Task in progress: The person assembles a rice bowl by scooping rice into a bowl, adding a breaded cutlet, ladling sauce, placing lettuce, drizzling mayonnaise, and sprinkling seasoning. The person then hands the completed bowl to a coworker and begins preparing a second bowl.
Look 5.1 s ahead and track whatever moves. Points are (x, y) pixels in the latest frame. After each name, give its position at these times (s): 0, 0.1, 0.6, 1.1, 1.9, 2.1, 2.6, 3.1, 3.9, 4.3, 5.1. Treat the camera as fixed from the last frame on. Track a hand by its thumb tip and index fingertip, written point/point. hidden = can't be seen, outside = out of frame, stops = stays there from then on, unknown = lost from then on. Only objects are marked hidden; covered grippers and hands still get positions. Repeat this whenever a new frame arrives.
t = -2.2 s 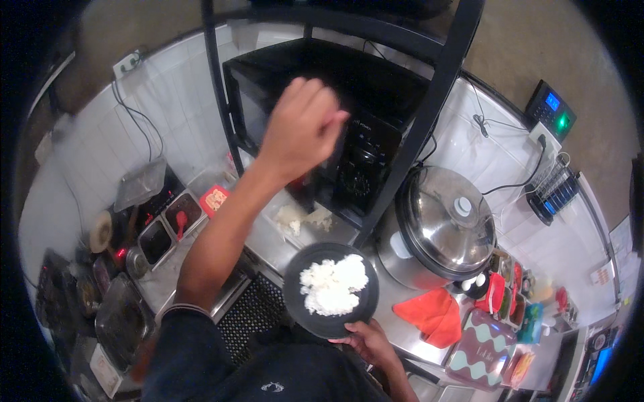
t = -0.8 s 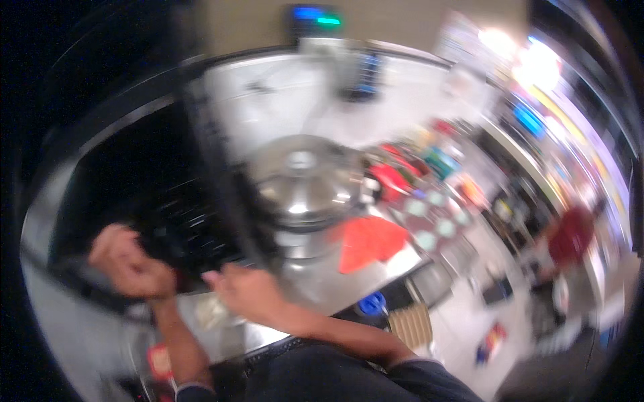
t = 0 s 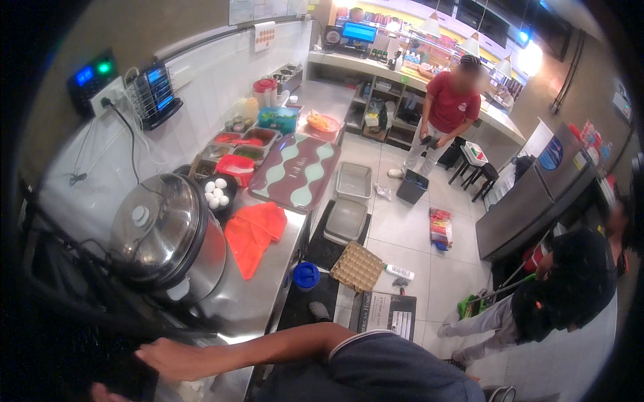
orange cloth: (254, 233) (254, 233) (254, 233) (254, 233) (254, 233) (254, 233) (254, 233) (254, 233) (263, 218) (262, 217) (254, 241)
left hand: (119, 390)/(114, 381) (151, 381)/(141, 372) (207, 337)/(199, 324) (220, 308)/(213, 302) (211, 295)/(210, 292) (214, 295)/(215, 293) (203, 322)/(203, 319) (204, 393)/(203, 390) unknown
right hand: (141, 354)/(154, 360) (162, 353)/(173, 360) (205, 322)/(209, 332) (221, 295)/(221, 306) (230, 283)/(226, 287) (232, 292)/(227, 289) (237, 294)/(236, 288) (266, 270)/(256, 260) (270, 223)/(270, 217) (270, 234)/(271, 225) (263, 250)/(270, 245)

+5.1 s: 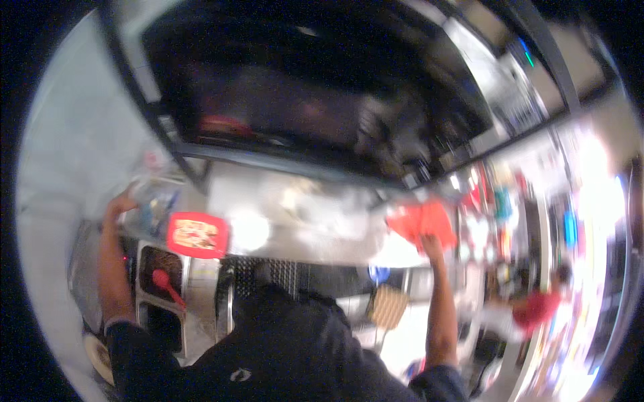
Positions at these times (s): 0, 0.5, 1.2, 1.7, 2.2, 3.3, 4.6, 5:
left hand: (133, 200)/(130, 179) (165, 194)/(162, 187) (387, 252)/(393, 242) (409, 237)/(404, 234) (394, 215)/(394, 211) (385, 217)/(386, 214) (107, 163)/(104, 162) (130, 151)/(132, 146)
right hand: (418, 235)/(420, 238) (424, 254)/(424, 251) (334, 332)/(330, 331) (342, 379)/(340, 377) (331, 367)/(328, 365) (345, 372)/(341, 367) (369, 310)/(365, 309) (374, 322)/(367, 325)

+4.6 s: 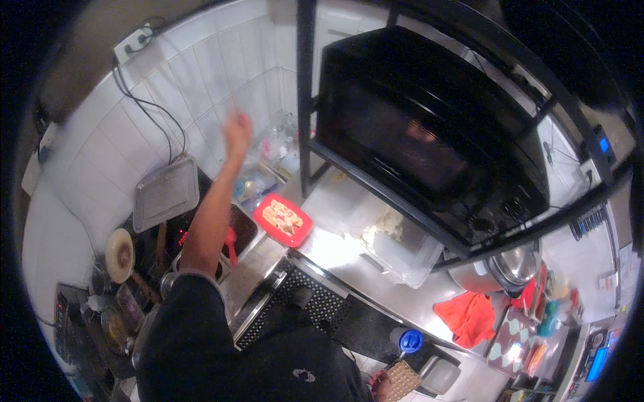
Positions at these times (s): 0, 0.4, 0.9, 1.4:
left hand: (242, 124)/(240, 121) (260, 130)/(262, 127) (280, 177)/(277, 165) (364, 223)/(374, 204)
right hand: (383, 372)/(380, 370) (382, 383)/(373, 384) (415, 318)/(424, 314) (424, 266)/(410, 264)

